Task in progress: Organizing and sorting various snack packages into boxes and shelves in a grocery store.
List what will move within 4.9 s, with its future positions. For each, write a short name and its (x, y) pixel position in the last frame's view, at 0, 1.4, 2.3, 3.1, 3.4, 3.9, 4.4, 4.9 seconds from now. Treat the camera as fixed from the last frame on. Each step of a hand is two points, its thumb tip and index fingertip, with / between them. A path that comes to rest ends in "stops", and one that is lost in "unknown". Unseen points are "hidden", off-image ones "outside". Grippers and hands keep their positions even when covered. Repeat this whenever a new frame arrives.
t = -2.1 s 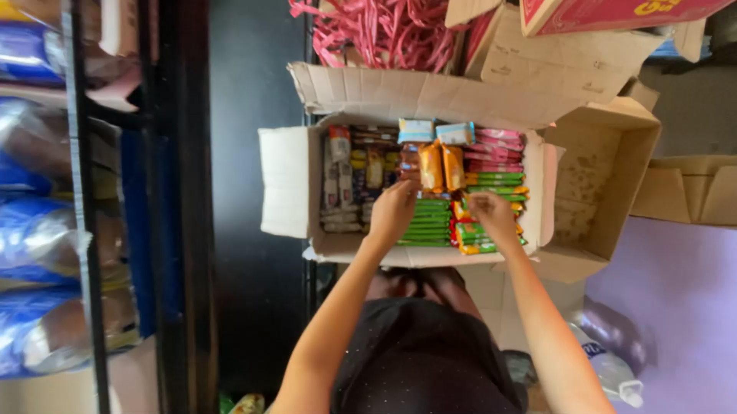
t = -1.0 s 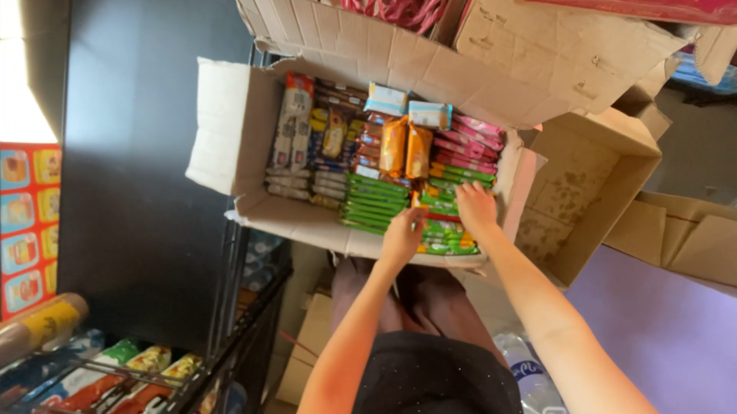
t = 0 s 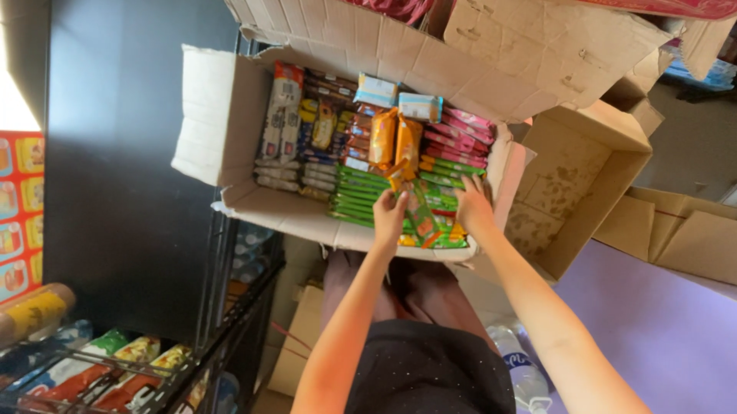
left hand: (406, 193)/(405, 194) (374, 193)/(351, 155) outside/(161, 259) unknown
right hand: (463, 206)/(456, 192) (444, 211)/(456, 191) (693, 334)/outside unknown

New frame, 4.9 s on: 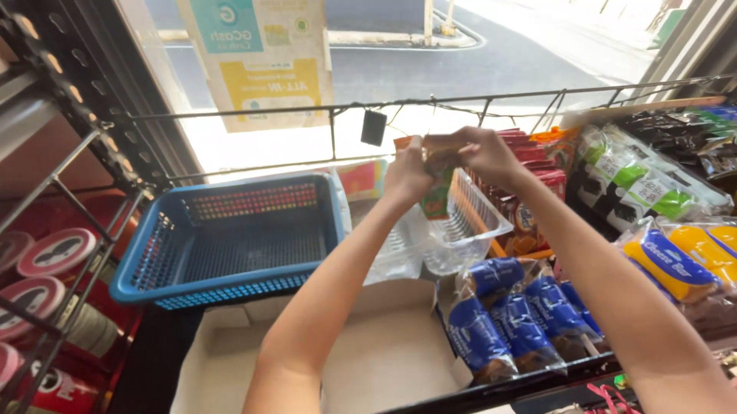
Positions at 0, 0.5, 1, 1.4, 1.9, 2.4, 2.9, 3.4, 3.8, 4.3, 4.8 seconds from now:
green and orange snack packets: (439, 175) (421, 181) (420, 182) (418, 175) (421, 179) (422, 180) (430, 206) (421, 196) (421, 196) hidden hidden
left hand: (439, 177)/(423, 140) (421, 173)/(399, 137) (415, 174)/(408, 152) (416, 166)/(407, 143) (420, 170)/(412, 150) (419, 177)/(409, 144) (437, 157)/(432, 160) (554, 206)/(517, 220) outside outside outside
right hand: (443, 158)/(442, 144) (419, 173)/(424, 160) (423, 214)/(423, 205) (423, 213)/(421, 204) (430, 206)/(436, 191) (429, 206)/(436, 191) (438, 198)/(444, 176) (531, 262)/(524, 244) outside outside outside

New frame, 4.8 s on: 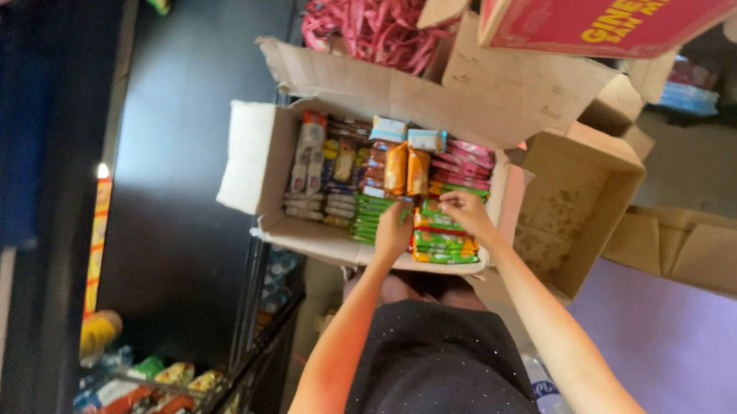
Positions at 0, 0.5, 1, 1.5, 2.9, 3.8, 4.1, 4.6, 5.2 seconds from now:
green and orange snack packets: (438, 219) (438, 221) (440, 217) (445, 198) (408, 204) (410, 172) (388, 169) (351, 186) (161, 248)
left hand: (410, 213)/(408, 204) (413, 212)/(404, 216) (424, 218)/(424, 219) (404, 181)/(412, 179) (398, 191)/(407, 196) (380, 173)/(388, 165) (382, 184)/(379, 167) (346, 215)/(340, 184) (58, 375)/outside
right hand: (442, 206)/(441, 199) (465, 225)/(465, 220) (469, 222)/(472, 211) (464, 219)/(470, 201) (444, 240)/(448, 224) (453, 203)/(465, 188) (409, 216)/(427, 202) (395, 230)/(398, 211) (189, 291)/(163, 259)

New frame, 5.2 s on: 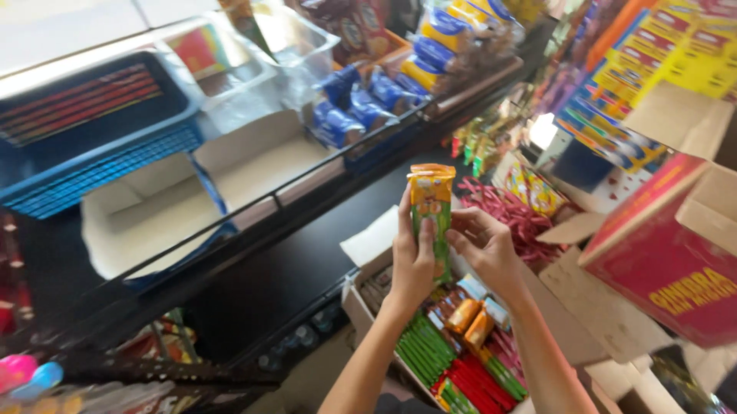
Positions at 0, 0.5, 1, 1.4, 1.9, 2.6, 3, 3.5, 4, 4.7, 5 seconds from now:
green and orange snack packets: (432, 219) (388, 178) (305, 23) outside (264, 44) (265, 52) (264, 51) (260, 44) (244, 31) (244, 31) hidden
left hand: (427, 219)/(412, 185) (380, 179)/(355, 135) (296, 21)/outside outside (256, 33)/(235, 27) (250, 26)/(232, 7) (256, 35)/outside (260, 45)/outside (265, 8)/outside (439, 105)/(408, 124) (475, 172)/(460, 187)
right hand: (449, 234)/(447, 217) (392, 141)/(384, 113) outside outside (254, 21)/(244, 3) (282, 82)/(278, 67) (280, 85)/(278, 57) (274, 72)/(274, 35) (281, 36)/outside (441, 128)/(437, 102) (494, 189)/(492, 171)

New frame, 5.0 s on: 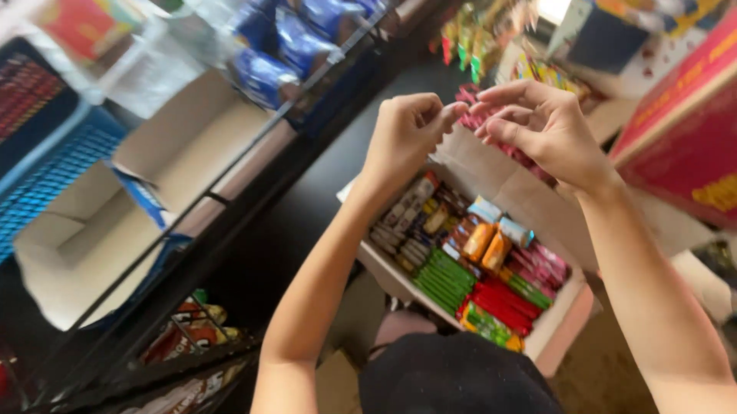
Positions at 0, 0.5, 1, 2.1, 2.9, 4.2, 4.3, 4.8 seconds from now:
green and orange snack packets: (491, 327) (491, 327) (491, 327) (525, 283) (508, 255) (533, 236) (527, 233) (480, 236)
left hand: (462, 109)/(446, 131) (512, 214)/(509, 212) (526, 241)/(527, 237) (519, 264)/(522, 260) (508, 244)/(506, 239) (506, 227)/(501, 212) (503, 225)/(501, 211) (486, 235)/(473, 211)
right hand: (491, 125)/(485, 99) (531, 219)/(532, 202) (548, 261)/(549, 255) (531, 299)/(539, 283) (531, 289)/(533, 278) (554, 257)/(556, 239) (548, 252)/(551, 234) (496, 261)/(500, 246)

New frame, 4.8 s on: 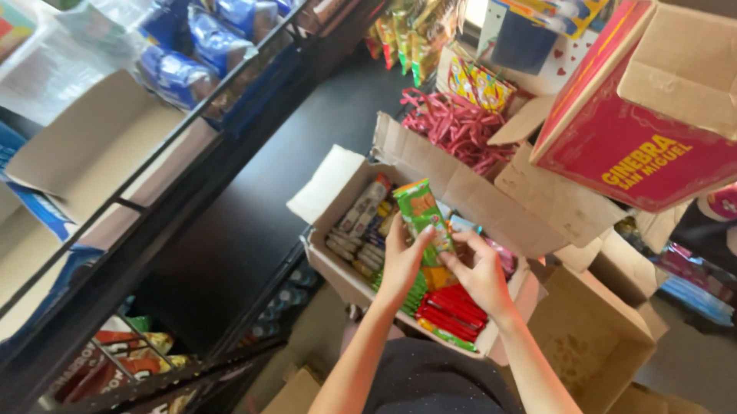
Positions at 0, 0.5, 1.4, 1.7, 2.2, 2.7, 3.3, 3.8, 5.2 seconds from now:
green and orange snack packets: (426, 230) (335, 148) outside outside outside outside outside outside hidden
left hand: (431, 228)/(419, 207) (336, 139)/(325, 92) outside outside outside outside outside (59, 5)/outside (359, 239)/(356, 225)
right hand: (443, 255)/(446, 240) (363, 149)/(360, 113) outside outside outside (95, 32)/(95, 27) (75, 26)/(83, 28) (62, 10)/outside (400, 240)/(393, 214)

